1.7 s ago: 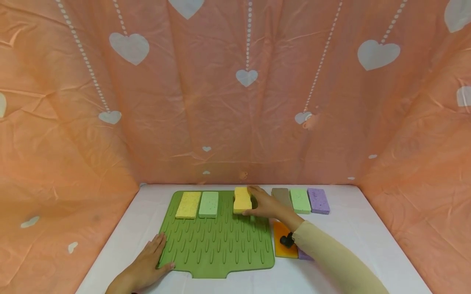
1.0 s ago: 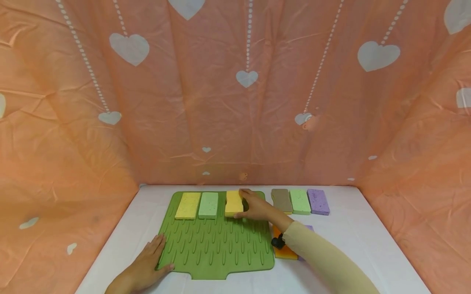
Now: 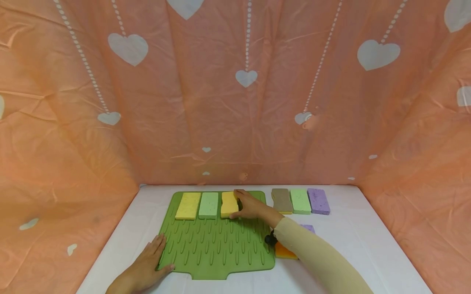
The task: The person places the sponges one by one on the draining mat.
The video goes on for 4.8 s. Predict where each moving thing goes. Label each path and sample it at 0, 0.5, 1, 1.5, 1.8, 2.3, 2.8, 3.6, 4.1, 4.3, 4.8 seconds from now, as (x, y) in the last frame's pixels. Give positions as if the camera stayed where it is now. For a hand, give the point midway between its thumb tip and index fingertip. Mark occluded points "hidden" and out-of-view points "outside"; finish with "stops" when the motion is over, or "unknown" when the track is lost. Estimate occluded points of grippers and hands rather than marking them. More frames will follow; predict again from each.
right hand: (228, 203) (228, 204) (235, 198) (253, 193) (267, 192) (288, 194) (304, 196) (315, 201) (316, 202) stops

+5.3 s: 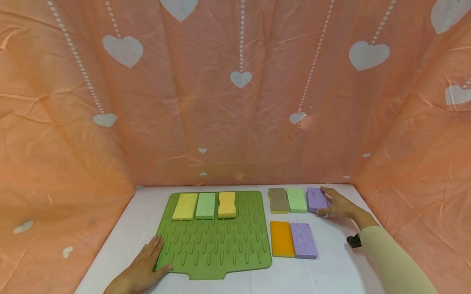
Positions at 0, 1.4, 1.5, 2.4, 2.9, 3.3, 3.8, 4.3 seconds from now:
purple sponge: (317, 199) (280, 193) (278, 194) (260, 197) (253, 201) (251, 203) stops
right hand: (316, 201) (280, 194) (278, 195) (259, 198) (252, 201) (249, 202) stops

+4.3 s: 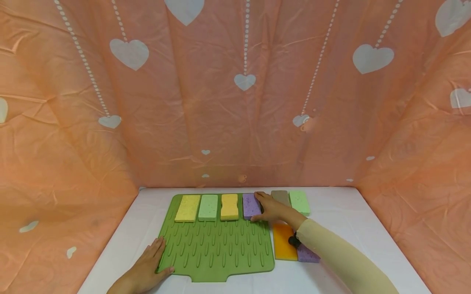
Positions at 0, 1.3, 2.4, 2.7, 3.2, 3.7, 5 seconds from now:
right hand: (250, 206) (268, 198) (293, 200) (295, 201) (297, 203) (301, 206) (299, 202)

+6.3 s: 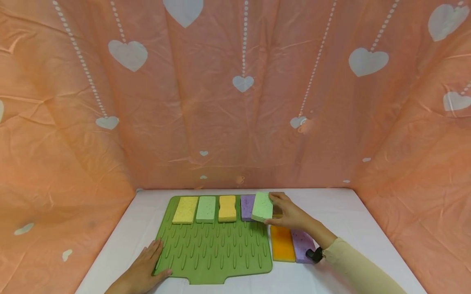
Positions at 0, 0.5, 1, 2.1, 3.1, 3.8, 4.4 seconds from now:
light green sponge: (263, 207) (251, 209) (238, 216) (208, 231) (194, 239) (186, 243) (180, 244)
right hand: (264, 207) (252, 210) (239, 217) (210, 231) (195, 239) (187, 242) (182, 243)

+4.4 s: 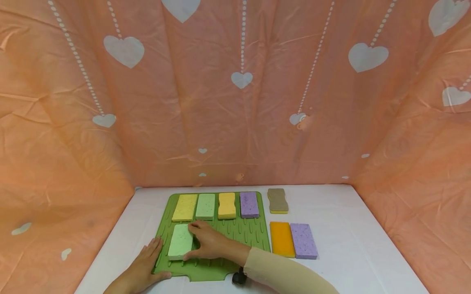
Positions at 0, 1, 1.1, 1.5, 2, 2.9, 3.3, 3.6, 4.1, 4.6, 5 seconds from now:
right hand: (182, 241) (180, 243) (180, 243) (182, 239) (198, 230) (240, 223) (259, 223) (269, 225) (290, 230) (298, 236) (300, 240)

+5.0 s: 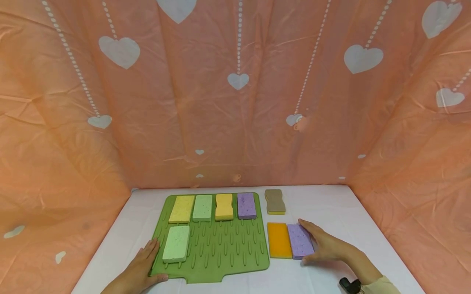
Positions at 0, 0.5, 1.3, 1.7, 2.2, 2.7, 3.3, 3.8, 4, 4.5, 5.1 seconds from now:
purple sponge: (301, 241) (303, 242) (304, 238) (298, 234) (282, 232) (269, 233) (254, 234) (246, 234) (241, 235) (227, 237) (213, 241)
right hand: (297, 240) (302, 241) (304, 238) (296, 234) (282, 233) (268, 234) (254, 234) (245, 233) (241, 234) (228, 236) (215, 239)

